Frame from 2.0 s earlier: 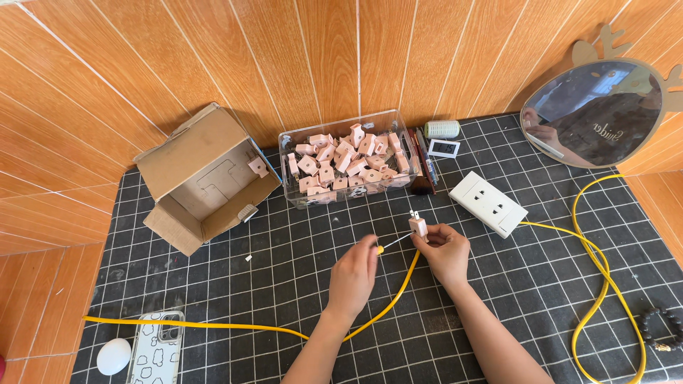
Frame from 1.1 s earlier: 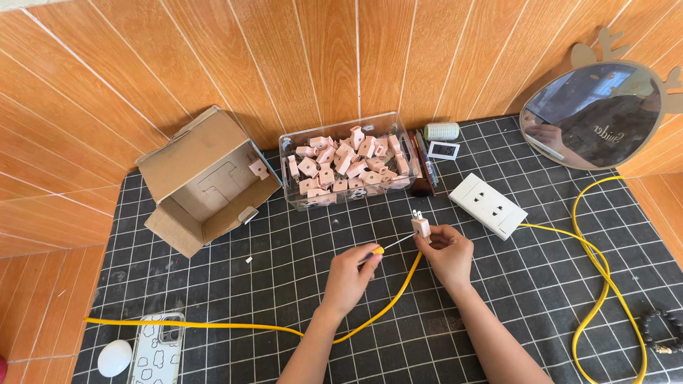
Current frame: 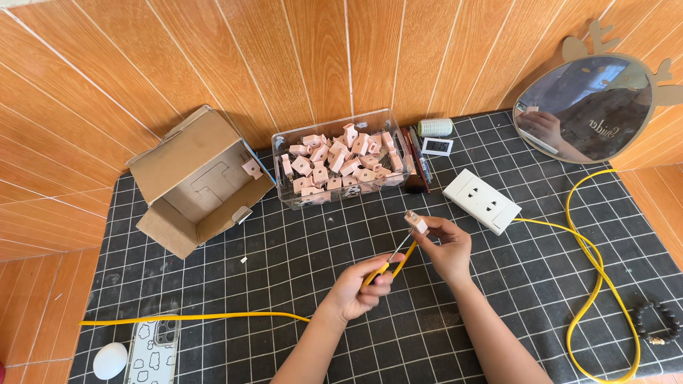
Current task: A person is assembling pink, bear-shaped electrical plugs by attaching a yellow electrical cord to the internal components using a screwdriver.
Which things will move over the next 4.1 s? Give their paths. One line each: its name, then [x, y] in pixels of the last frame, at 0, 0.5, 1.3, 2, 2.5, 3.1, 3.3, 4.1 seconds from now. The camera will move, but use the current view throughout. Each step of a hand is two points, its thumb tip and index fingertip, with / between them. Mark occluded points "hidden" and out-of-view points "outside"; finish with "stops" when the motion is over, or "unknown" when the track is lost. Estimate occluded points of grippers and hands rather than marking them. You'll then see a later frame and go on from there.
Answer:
pink plug with yellow cord: [416, 223] [413, 227] [427, 222] [447, 233] [415, 260] [394, 280] [392, 282] [400, 267]
yellow-handled screwdriver: [384, 266] [393, 251] [334, 234] [324, 241] stops
left hand: [385, 260]/[403, 257] [382, 275]/[391, 245] [331, 245]/[332, 232] [435, 301]/[440, 288] [421, 286]/[406, 260] [396, 276]/[389, 294] [394, 275]/[386, 294] [400, 276]/[396, 260]
right hand: [413, 233]/[417, 219] [411, 237]/[412, 225] [419, 224]/[421, 217] [459, 227]/[437, 228] [418, 240]/[416, 267] [402, 265]/[411, 287] [399, 265]/[403, 289] [460, 223]/[512, 188]

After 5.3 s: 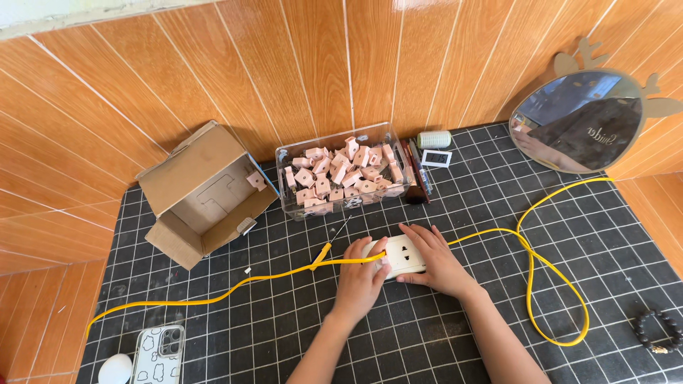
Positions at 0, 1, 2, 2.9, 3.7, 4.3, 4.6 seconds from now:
left hand: [385, 266]/[385, 240] [383, 278]/[369, 238] [384, 278]/[373, 241] [384, 277]/[365, 236] [384, 278]/[376, 246] stops

